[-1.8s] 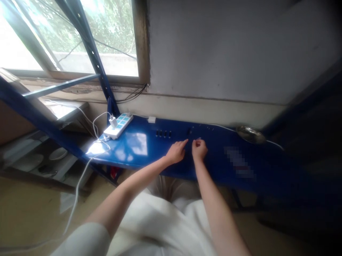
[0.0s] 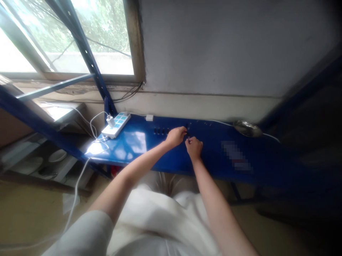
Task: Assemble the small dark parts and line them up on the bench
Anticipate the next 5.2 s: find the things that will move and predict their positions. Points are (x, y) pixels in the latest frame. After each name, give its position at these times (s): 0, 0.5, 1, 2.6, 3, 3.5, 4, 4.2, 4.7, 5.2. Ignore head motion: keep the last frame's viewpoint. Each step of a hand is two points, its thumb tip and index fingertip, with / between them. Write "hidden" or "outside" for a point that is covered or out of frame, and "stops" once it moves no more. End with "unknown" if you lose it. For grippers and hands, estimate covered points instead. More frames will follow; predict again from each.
small dark part: (186, 132) (187, 137) (170, 135) (172, 131) stops
small dark part: (190, 126) (190, 126) (190, 126) (190, 126) (187, 126) (181, 132) (174, 138) (173, 139) (175, 136) (176, 137)
left hand: (185, 133)/(187, 131) (188, 138)/(190, 137) (172, 135)/(172, 139) (166, 135)/(167, 140) (166, 135)/(167, 140) (174, 142)/(176, 136) (173, 143)/(178, 137) (172, 141)/(174, 138) (170, 139)/(172, 137) (170, 139)/(172, 136)

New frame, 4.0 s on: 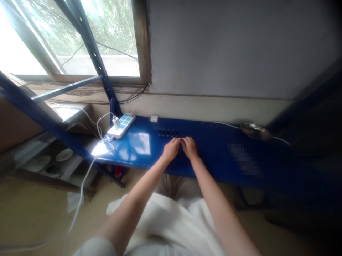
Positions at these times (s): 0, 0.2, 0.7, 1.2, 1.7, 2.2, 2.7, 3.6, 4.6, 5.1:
small dark part: (181, 140) (179, 141) (181, 138) (181, 139) (183, 138) (183, 137) (183, 137) (183, 137) (182, 137) (184, 133)
left hand: (178, 144)/(183, 139) (177, 143)/(180, 140) (175, 141)/(178, 139) (176, 141)/(177, 138) (178, 144)/(182, 135) (177, 145)/(183, 134) (177, 145)/(183, 134) (177, 145)/(183, 134) (176, 146)/(183, 136) (172, 142)/(176, 136)
right hand: (181, 140)/(180, 141) (179, 141)/(178, 142) (183, 140)/(181, 140) (183, 140)/(180, 140) (182, 140)/(183, 137) (184, 140)/(184, 136) (183, 140)/(183, 136) (183, 141)/(182, 136) (182, 141)/(181, 137) (183, 134)/(184, 134)

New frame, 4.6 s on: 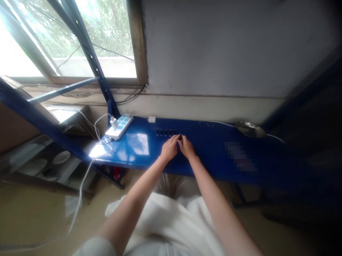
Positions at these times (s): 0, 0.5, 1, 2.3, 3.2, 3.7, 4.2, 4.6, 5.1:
left hand: (174, 146)/(181, 135) (170, 142)/(174, 135) (168, 142)/(171, 137) (165, 138)/(167, 141) (165, 138)/(167, 141) (165, 138)/(167, 141) (165, 138)/(167, 140) (170, 138)/(170, 138) (175, 142)/(176, 139)
right hand: (179, 140)/(179, 137) (181, 133)/(182, 134) (179, 135)/(179, 135) (192, 139)/(191, 141) (191, 140)/(191, 141) (183, 140)/(183, 138) (178, 136)/(180, 135) (181, 136)/(181, 136) (180, 141)/(179, 139)

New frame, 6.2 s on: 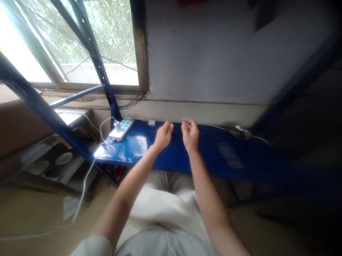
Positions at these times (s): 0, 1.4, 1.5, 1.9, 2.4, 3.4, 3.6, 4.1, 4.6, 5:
small dark part: (184, 123) (179, 131) (180, 129) (175, 129) (178, 131) (183, 134) (182, 134) (180, 132) stops
left hand: (174, 125)/(172, 132) (168, 127)/(169, 136) (168, 128)/(169, 136) (176, 129)/(174, 136) (177, 130)/(176, 133) (164, 140)/(164, 142) stops
right hand: (184, 122)/(182, 121) (184, 130)/(182, 129) (185, 129)/(184, 128) (177, 132)/(176, 132) (174, 135)/(175, 137) (183, 135)/(184, 136) (182, 135)/(182, 135) (184, 136)/(183, 135) (184, 138)/(185, 136) (190, 127)/(188, 125)

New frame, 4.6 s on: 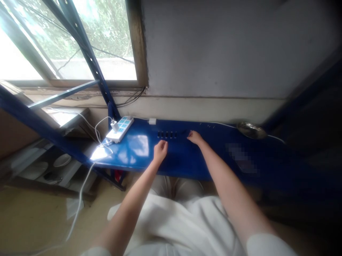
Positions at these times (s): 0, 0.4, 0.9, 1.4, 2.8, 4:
right hand: (188, 138)/(188, 135) (194, 125)/(192, 124) (184, 132)/(181, 132) (187, 131)/(185, 130) (186, 136)/(185, 134) (176, 133)/(176, 134)

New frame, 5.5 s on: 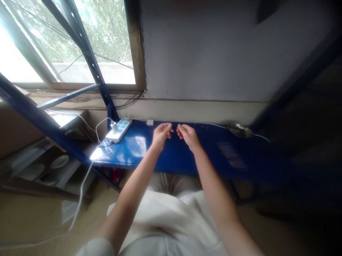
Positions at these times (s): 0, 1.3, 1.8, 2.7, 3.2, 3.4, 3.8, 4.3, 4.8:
small dark part: (177, 128) (175, 127) (179, 134) (183, 136) stops
left hand: (172, 124)/(171, 125) (176, 127)/(175, 129) (164, 136)/(166, 138) (163, 142)/(163, 144) stops
right hand: (178, 124)/(178, 132) (174, 132)/(174, 132) (179, 134)/(180, 134) (182, 138)/(182, 138) (182, 138)/(182, 138) (184, 139)/(183, 138) (185, 138)/(185, 139) (184, 139)/(184, 139) (182, 138)/(183, 138)

